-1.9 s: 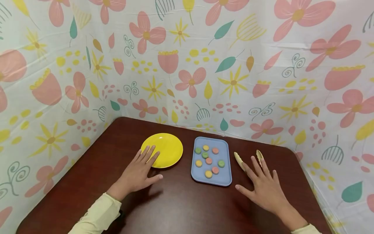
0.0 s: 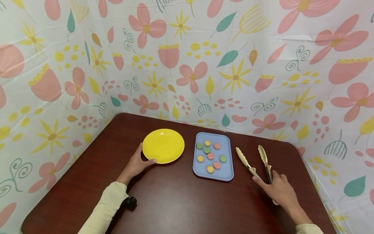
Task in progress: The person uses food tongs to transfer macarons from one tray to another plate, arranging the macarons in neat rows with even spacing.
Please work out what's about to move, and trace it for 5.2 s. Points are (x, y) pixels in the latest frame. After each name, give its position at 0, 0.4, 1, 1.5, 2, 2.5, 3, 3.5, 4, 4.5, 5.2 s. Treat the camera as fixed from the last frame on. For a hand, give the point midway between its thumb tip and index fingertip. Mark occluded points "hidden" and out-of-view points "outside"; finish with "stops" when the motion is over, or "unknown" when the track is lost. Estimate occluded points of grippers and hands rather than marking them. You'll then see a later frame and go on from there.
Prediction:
cream-tipped food tongs: (260, 170) (260, 171) (260, 171) (265, 168) (264, 161) (260, 161) (250, 164) (246, 164) (245, 164) (238, 156) (205, 140)
green macaron: (223, 159) (223, 159) (223, 159) (223, 159) (223, 159) (223, 159) (223, 159) (223, 159) (223, 158) (217, 147) (188, 134)
right hand: (271, 174) (269, 175) (270, 175) (275, 173) (277, 167) (273, 165) (263, 168) (260, 168) (259, 168) (254, 161) (222, 144)

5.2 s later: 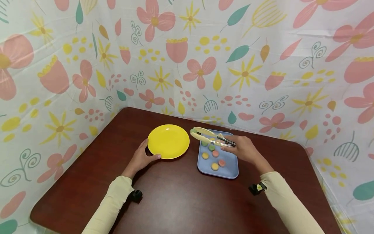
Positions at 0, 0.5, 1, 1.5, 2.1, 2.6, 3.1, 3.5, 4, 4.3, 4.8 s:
cream-tipped food tongs: (215, 139) (192, 135) (181, 134) (177, 136) (180, 135) (202, 131) (222, 142) (235, 154) (248, 167) (247, 170) (248, 172)
green macaron: (194, 131) (173, 128) (164, 130) (161, 133) stops
right hand: (228, 142) (205, 138) (194, 137) (189, 139) (193, 137) (213, 135) (234, 146) (248, 158) (259, 172) (259, 175) (260, 178)

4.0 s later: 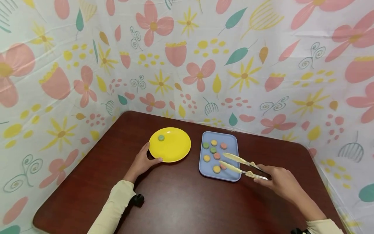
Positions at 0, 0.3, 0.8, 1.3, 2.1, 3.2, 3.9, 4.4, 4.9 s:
cream-tipped food tongs: (249, 169) (248, 172) (249, 174) (250, 174) (226, 149) (193, 140) (185, 140) (188, 140) (211, 141)
pink macaron: (223, 166) (223, 166) (223, 166) (224, 165) (203, 139) (173, 134) (168, 135) stops
right hand: (260, 174) (261, 177) (262, 180) (262, 179) (239, 152) (205, 142) (197, 143) (200, 143) (221, 144)

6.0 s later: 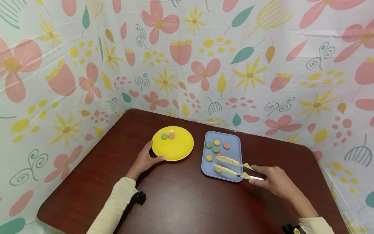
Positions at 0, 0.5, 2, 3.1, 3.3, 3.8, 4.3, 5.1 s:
cream-tipped food tongs: (243, 170) (245, 175) (228, 148) (201, 137) (199, 138) (198, 139) (215, 138) (246, 155)
yellow macaron: (218, 170) (218, 170) (203, 142) (181, 132) (180, 133) stops
right hand: (255, 174) (256, 178) (239, 152) (212, 140) (210, 140) (210, 141) (227, 141) (258, 159)

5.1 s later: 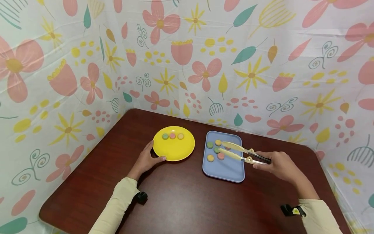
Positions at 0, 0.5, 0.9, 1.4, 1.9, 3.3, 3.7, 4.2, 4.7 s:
cream-tipped food tongs: (247, 155) (248, 164) (246, 164) (246, 163) (236, 153) (189, 142) (184, 143) (182, 143) (204, 140)
pink macaron: (221, 156) (221, 156) (221, 156) (221, 153) (211, 143) (169, 138) (166, 141) stops
right hand: (259, 159) (259, 168) (257, 169) (258, 166) (249, 157) (201, 144) (197, 146) (197, 146) (216, 144)

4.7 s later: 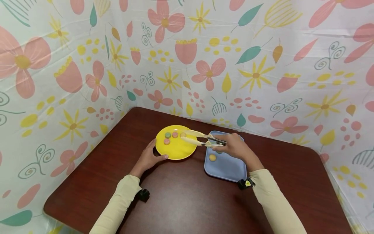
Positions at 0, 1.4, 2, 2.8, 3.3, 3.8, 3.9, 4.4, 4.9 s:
cream-tipped food tongs: (207, 140) (237, 165) (238, 166) (236, 156) (222, 147) (210, 143) (208, 143) (198, 142) (196, 144)
yellow macaron: (213, 157) (213, 157) (213, 157) (211, 147) (197, 140) (186, 137) (185, 137) (178, 138) (176, 140)
right hand: (218, 143) (250, 168) (250, 168) (249, 160) (234, 150) (222, 146) (220, 146) (210, 145) (207, 146)

